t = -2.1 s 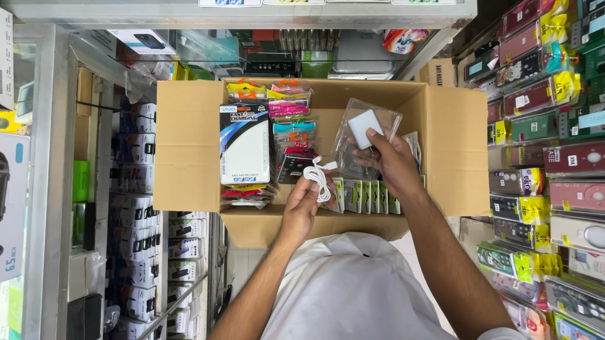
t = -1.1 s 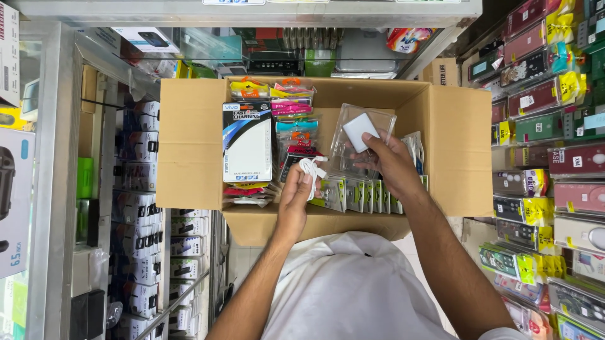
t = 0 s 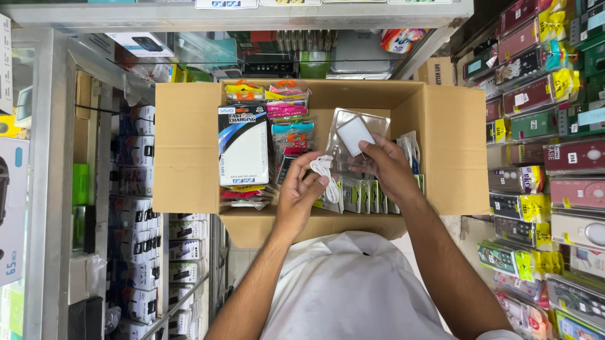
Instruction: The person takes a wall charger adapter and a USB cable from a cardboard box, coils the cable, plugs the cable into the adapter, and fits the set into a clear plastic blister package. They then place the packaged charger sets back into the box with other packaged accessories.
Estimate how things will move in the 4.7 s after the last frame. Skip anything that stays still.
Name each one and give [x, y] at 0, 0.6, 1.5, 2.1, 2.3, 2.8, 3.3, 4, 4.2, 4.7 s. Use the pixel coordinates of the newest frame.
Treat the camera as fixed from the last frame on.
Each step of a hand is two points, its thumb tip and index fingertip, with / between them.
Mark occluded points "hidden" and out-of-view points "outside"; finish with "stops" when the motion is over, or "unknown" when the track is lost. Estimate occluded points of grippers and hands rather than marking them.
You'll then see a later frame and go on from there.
coiled white USB cable: [325, 177] [328, 174] [344, 171] [348, 177] stops
left hand: [325, 181]/[320, 156] [328, 175]/[321, 160] [338, 175]/[332, 165] [335, 177]/[329, 168] [331, 174]/[327, 167] [328, 171]/[325, 166] [328, 171]/[324, 169] [329, 170]/[320, 160] [329, 170]/[324, 156] [330, 168]/[330, 162]

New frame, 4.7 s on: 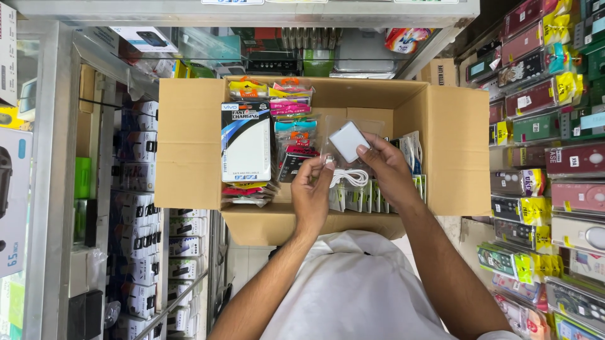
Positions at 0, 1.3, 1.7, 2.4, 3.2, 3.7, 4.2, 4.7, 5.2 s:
left hand: [331, 166]/[331, 159] [330, 170]/[333, 159] [329, 171]/[332, 160] [340, 180]/[335, 162] [350, 178]/[344, 172] [329, 173]/[337, 167] [330, 175]/[337, 168] [330, 173]/[341, 170] [340, 183]/[323, 153]
right hand: [362, 149]/[354, 135] [349, 171]/[350, 134] [350, 167]/[350, 135] [355, 154]/[352, 137] [350, 156]/[345, 140] [353, 155]/[350, 141] [352, 154]/[350, 142] [393, 131]/[351, 135] [363, 148]/[355, 135]

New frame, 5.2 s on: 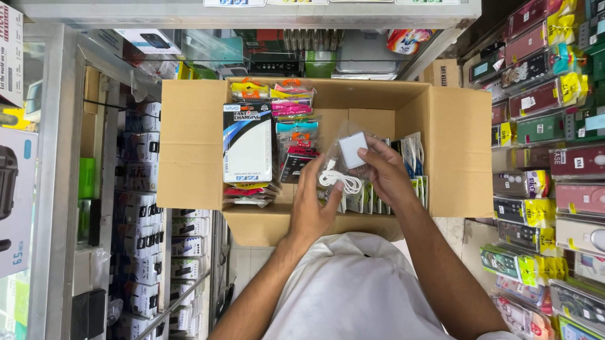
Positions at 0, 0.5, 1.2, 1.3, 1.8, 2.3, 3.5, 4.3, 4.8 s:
white wall charger adapter: [354, 150] [353, 146] [350, 148] [349, 147] [353, 142] [353, 142] [366, 127] [383, 111] [381, 111]
clear plastic blister tray: [347, 162] [346, 159] [344, 160] [340, 157] [343, 151] [344, 150] [358, 138] [374, 121] [373, 121]
coiled white USB cable: [340, 180] [349, 186] [334, 180] [325, 173] [328, 171] [331, 170] [347, 159] [359, 144] [358, 144]
Vivo fast charging backing card: [248, 143] [248, 143] [248, 143] [248, 143] [248, 143] [248, 143] [246, 146] [332, 178] [339, 183]
left hand: [340, 185]/[323, 155] [345, 199]/[354, 159] [344, 180]/[337, 149] [343, 177]/[335, 153] [333, 167]/[338, 150] [338, 169]/[335, 155] [248, 165]/[227, 155] [312, 194]/[315, 182] [318, 197]/[322, 184]
right hand: [363, 150]/[356, 137] [364, 149]/[359, 145] [374, 148]/[356, 142] [367, 152]/[355, 143] [368, 148]/[355, 144] [366, 145]/[355, 139] [378, 132]/[368, 125] [396, 116]/[385, 105] [394, 117]/[385, 109]

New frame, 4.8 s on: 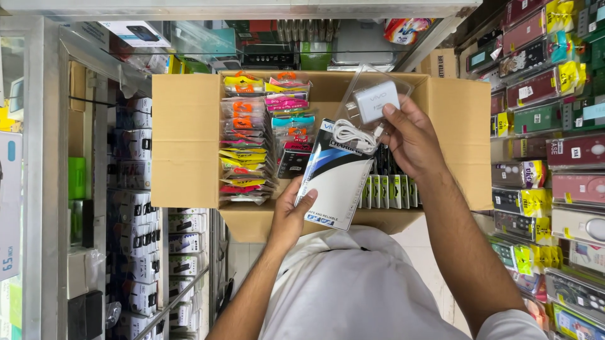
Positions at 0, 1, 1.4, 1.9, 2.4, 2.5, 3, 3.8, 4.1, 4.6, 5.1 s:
white wall charger adapter: [377, 101] [373, 112] [371, 116] [368, 122] [367, 125] [366, 126] [364, 129] [358, 139] [353, 144] [349, 149] [338, 156]
clear plastic blister tray: [370, 112] [365, 123] [363, 128] [360, 132] [360, 135] [360, 136] [357, 140] [352, 151] [347, 159] [344, 164] [336, 171]
coiled white USB cable: [354, 136] [354, 148] [353, 151] [351, 156] [352, 158] [352, 159] [351, 163] [345, 174] [342, 178] [341, 185] [335, 193]
left hand: [315, 191]/[319, 178] [320, 192]/[323, 177] [321, 191]/[325, 177] [322, 192]/[325, 177] [323, 192]/[326, 179] [323, 192]/[327, 179] [324, 193]/[326, 178] [321, 190]/[326, 176] [309, 185]/[322, 175] [310, 185]/[320, 170] [305, 180]/[315, 164]
right hand: [390, 107]/[381, 99] [382, 117]/[387, 97] [378, 122]/[386, 94] [378, 126]/[383, 103] [375, 129]/[376, 99] [374, 130]/[373, 102] [372, 134]/[370, 108] [366, 143]/[362, 119] [362, 147]/[358, 123] [358, 155]/[352, 130] [348, 163]/[340, 135]

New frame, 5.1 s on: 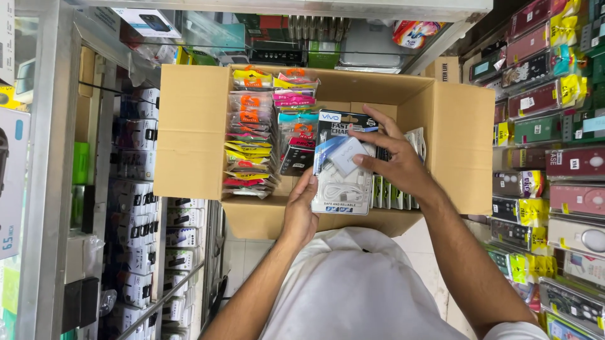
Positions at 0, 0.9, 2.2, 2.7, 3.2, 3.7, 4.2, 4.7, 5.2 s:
white wall charger adapter: [348, 156] [352, 156] [354, 159] [358, 147] [316, 114] [338, 90] [393, 53] outside outside
clear plastic blister tray: [345, 171] [349, 169] [350, 170] [354, 158] [316, 130] [337, 106] [387, 73] outside outside
coiled white USB cable: [342, 193] [347, 193] [346, 189] [349, 176] [316, 150] [336, 129] [381, 100] [448, 11] outside
Vivo fast charging backing card: [344, 163] [351, 157] [353, 157] [357, 145] [315, 117] [337, 92] [389, 59] outside outside
left hand: [313, 178]/[323, 163] [316, 175]/[325, 159] [340, 193]/[338, 174] [336, 186]/[331, 165] [304, 162]/[283, 134] [321, 140]/[302, 107] [364, 109]/[350, 69] [431, 17]/outside outside
right hand: [357, 163]/[352, 135] [364, 160]/[375, 122] [390, 130]/[386, 115] [396, 117]/[394, 99] [340, 164]/[352, 116] [353, 146]/[371, 98] [386, 129]/[418, 74] [449, 49]/outside [469, 10]/outside

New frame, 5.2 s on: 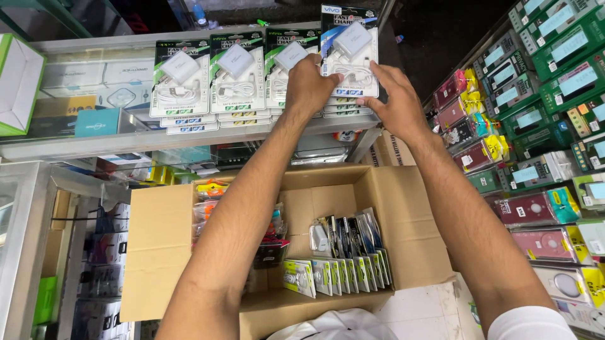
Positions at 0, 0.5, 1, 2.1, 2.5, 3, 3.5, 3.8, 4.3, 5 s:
left hand: [340, 77]/[320, 60] [340, 72]/[330, 64] [337, 72]/[327, 63] [333, 73]/[320, 58] [314, 102]/[306, 83] [264, 249]/[268, 241] [251, 292]/[255, 285] [248, 297]/[250, 289] [243, 310]/[246, 301] [253, 288]/[256, 280]
right hand: [360, 103]/[372, 62] [360, 96]/[371, 58] [357, 97]/[369, 59] [355, 100]/[373, 56] [356, 99]/[374, 53] [363, 123]/[384, 80] [363, 181]/[368, 166] [341, 225]/[341, 220] [336, 236]/[341, 232] [341, 227]/[342, 223]

